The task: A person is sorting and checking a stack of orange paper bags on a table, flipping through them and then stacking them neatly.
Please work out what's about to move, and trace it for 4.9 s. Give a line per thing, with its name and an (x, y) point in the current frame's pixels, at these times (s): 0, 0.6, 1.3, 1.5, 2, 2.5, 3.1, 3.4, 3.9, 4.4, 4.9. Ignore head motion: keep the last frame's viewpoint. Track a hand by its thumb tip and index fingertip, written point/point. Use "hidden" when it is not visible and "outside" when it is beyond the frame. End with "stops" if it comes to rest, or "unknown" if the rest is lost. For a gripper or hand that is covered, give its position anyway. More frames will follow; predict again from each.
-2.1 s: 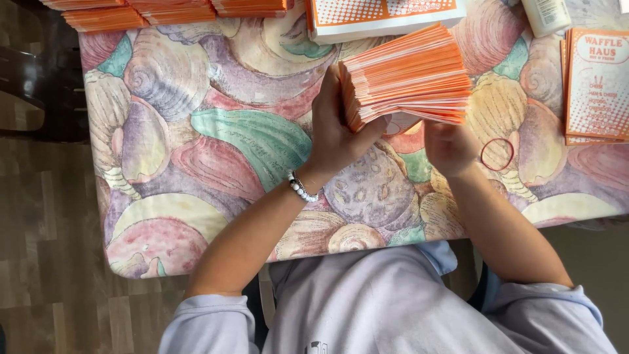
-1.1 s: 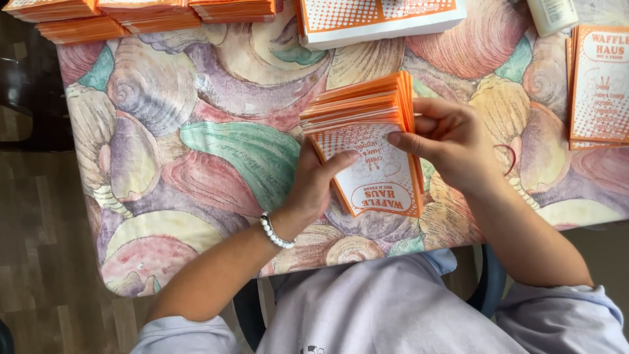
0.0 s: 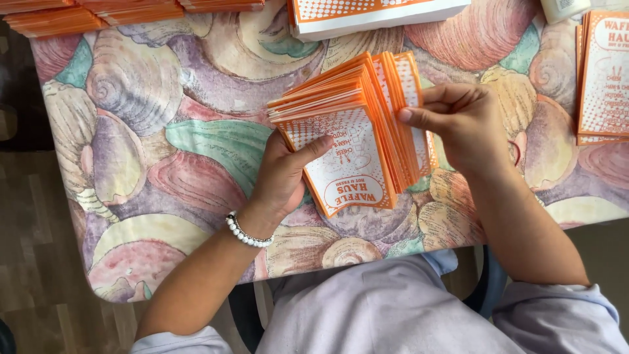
right hand: (398, 117)/(404, 99) (398, 118)/(404, 112) (411, 106)/(418, 111) (418, 112)/(425, 72) (429, 82)/(459, 40) (427, 91)/(467, 41) (431, 89)/(462, 35) (437, 105)/(450, 61) (418, 118)/(434, 70) (413, 117)/(428, 69) (431, 87)/(462, 45)

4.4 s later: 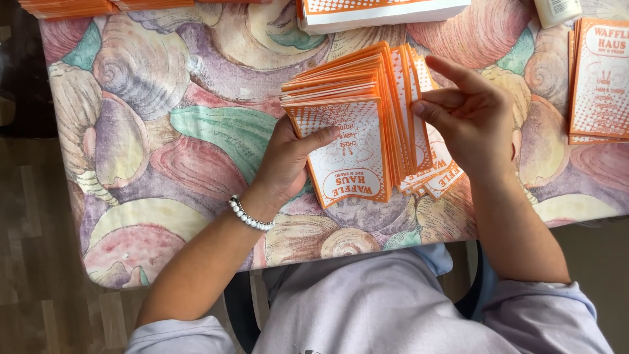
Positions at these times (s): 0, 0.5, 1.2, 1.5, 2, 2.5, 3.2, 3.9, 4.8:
right hand: (415, 108)/(430, 61) (433, 80)/(463, 40) (409, 111)/(419, 68) (434, 89)/(455, 47) (412, 104)/(431, 65) (408, 99)/(431, 47) (410, 102)/(434, 50) (392, 115)/(408, 68) (429, 82)/(461, 42)

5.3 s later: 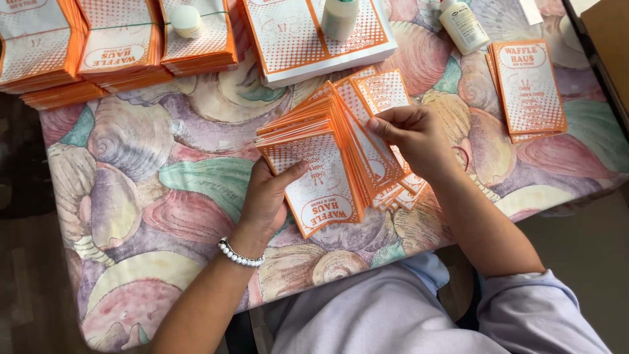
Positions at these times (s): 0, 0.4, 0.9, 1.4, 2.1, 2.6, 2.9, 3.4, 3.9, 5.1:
right hand: (366, 126)/(367, 128) (379, 103)/(385, 103) (373, 126)/(379, 90) (363, 125)/(377, 84) (384, 110)/(397, 83) (369, 129)/(381, 92) (366, 118)/(385, 77) (382, 110)/(393, 84) (365, 127)/(371, 89) (374, 120)/(382, 88)

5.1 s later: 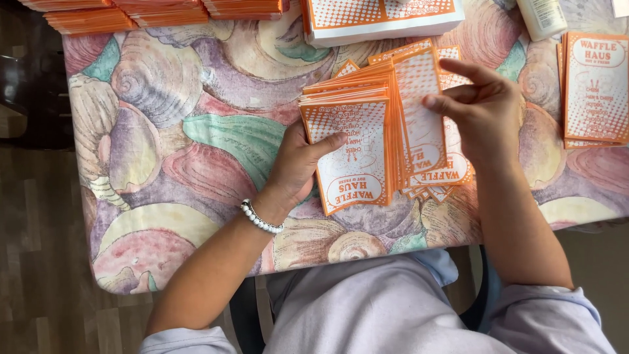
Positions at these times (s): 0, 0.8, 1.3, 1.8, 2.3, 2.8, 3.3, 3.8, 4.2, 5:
right hand: (426, 99)/(441, 64) (425, 90)/(464, 49) (431, 92)/(462, 49) (426, 97)/(447, 55) (407, 110)/(425, 68) (406, 108)/(426, 61) (420, 91)/(472, 39) (434, 87)/(466, 44) (411, 109)/(438, 61) (434, 84)/(483, 36)

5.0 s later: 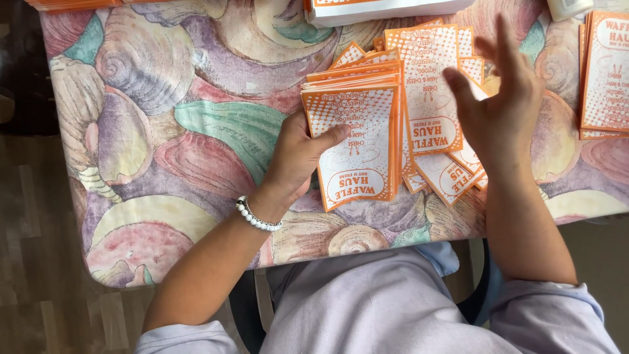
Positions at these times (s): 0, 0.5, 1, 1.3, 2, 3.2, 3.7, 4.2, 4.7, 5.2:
left hand: (351, 129)/(348, 114) (348, 131)/(344, 109) (348, 132)/(345, 111) (349, 131)/(347, 110) (343, 126)/(340, 110) (341, 124)/(336, 110) (341, 125)/(336, 109) (341, 125)/(335, 108) (342, 123)/(338, 107) (345, 128)/(345, 112)
right hand: (446, 69)/(505, 16) (449, 78)/(482, 32) (446, 82)/(484, 28) (404, 124)/(421, 63) (426, 99)/(454, 43) (431, 79)/(484, 29) (426, 85)/(487, 25) (436, 80)/(475, 28) (419, 106)/(449, 51) (428, 112)/(461, 42)

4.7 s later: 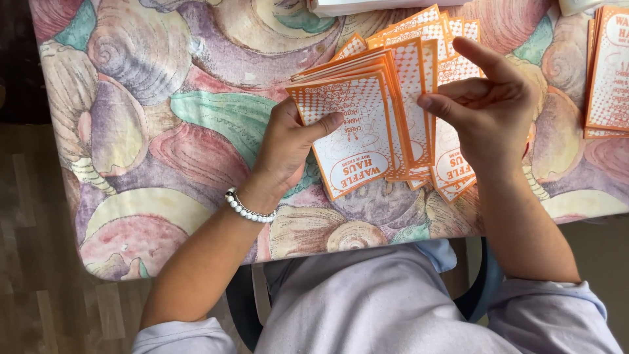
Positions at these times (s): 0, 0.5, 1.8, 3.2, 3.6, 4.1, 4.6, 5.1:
right hand: (423, 101)/(455, 44) (433, 107)/(469, 34) (437, 75)/(486, 21) (414, 106)/(449, 38) (435, 82)/(476, 20) (423, 87)/(467, 30) (453, 63)/(497, 19) (426, 91)/(457, 39)

